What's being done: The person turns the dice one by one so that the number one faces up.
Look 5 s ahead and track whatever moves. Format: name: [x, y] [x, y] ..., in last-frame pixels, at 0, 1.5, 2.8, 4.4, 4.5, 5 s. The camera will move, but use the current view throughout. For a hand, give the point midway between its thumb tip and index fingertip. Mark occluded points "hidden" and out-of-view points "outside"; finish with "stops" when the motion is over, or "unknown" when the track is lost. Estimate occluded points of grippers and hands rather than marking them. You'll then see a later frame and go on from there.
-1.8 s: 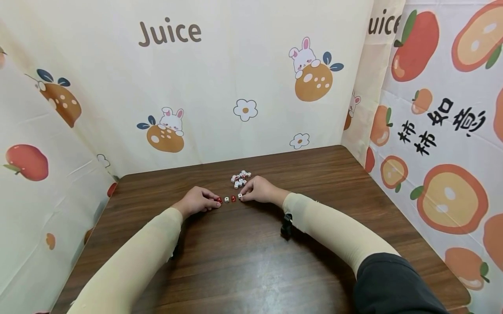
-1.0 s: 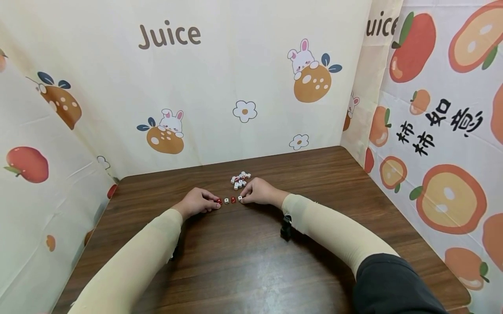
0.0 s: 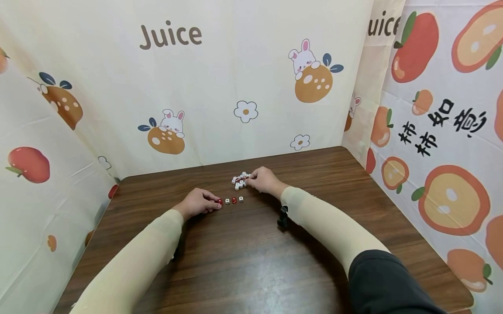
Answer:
small white die: hidden [246, 181] [248, 187] hidden [249, 198] [248, 197]

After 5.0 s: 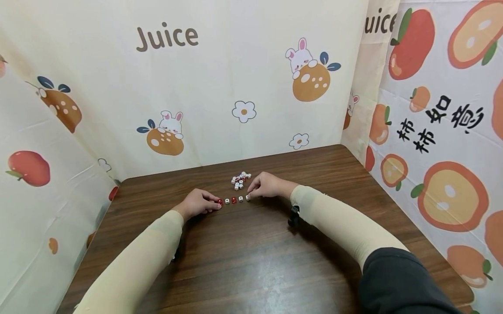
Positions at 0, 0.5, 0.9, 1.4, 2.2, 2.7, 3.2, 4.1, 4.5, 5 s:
small white die: hidden hidden hidden hidden [241, 185] [242, 186] [244, 185] [251, 187] [254, 189] [255, 192]
right hand: [248, 197] [245, 187] [243, 188] [241, 188] [241, 191] [242, 191] [244, 189] [252, 191] [254, 193] [256, 196]

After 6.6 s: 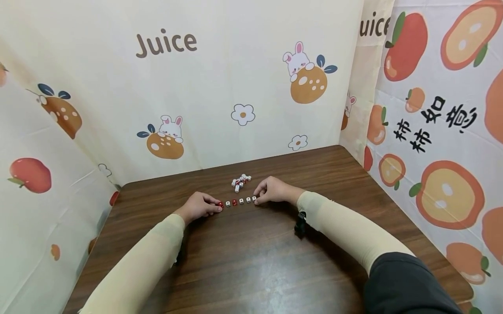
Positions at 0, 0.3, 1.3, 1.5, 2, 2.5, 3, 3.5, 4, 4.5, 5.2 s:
small white die: [249, 178] [249, 178] [249, 178] [249, 178] [248, 178] [250, 180] [250, 181] [251, 181] [251, 180] [255, 183] [261, 192]
right hand: [254, 202] [254, 199] [253, 179] [252, 179] [251, 178] [253, 180] [250, 183] [250, 184] [251, 183] [256, 187] [261, 196]

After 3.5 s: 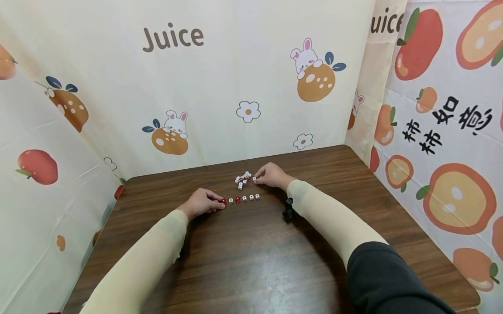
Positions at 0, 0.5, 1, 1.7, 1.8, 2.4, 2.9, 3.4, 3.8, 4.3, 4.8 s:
small white die: [255, 179] [255, 178] [259, 181] [265, 190] [265, 191] stops
right hand: [254, 182] [255, 181] [259, 185] [265, 194] [265, 195] [265, 198] [264, 199] [264, 199] [265, 199] [265, 199] [263, 195]

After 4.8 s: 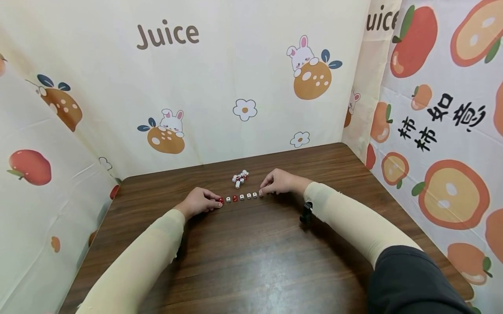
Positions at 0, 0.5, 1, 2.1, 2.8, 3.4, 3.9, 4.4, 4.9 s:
right hand: [261, 193] [255, 182] [249, 178] [249, 179] stops

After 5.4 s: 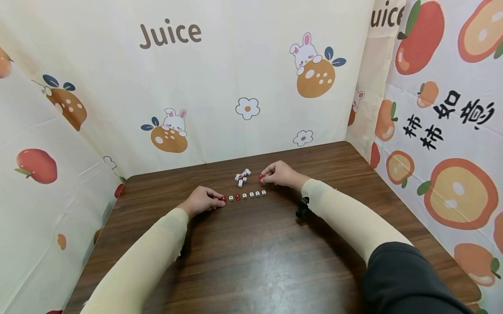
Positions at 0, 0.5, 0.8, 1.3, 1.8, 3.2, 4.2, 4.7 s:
small red die: [260, 177] [268, 182] [270, 186] [269, 190] stops
right hand: [261, 180] [268, 186] [270, 190] [271, 194] [271, 195] [271, 195] [253, 179] [250, 181]

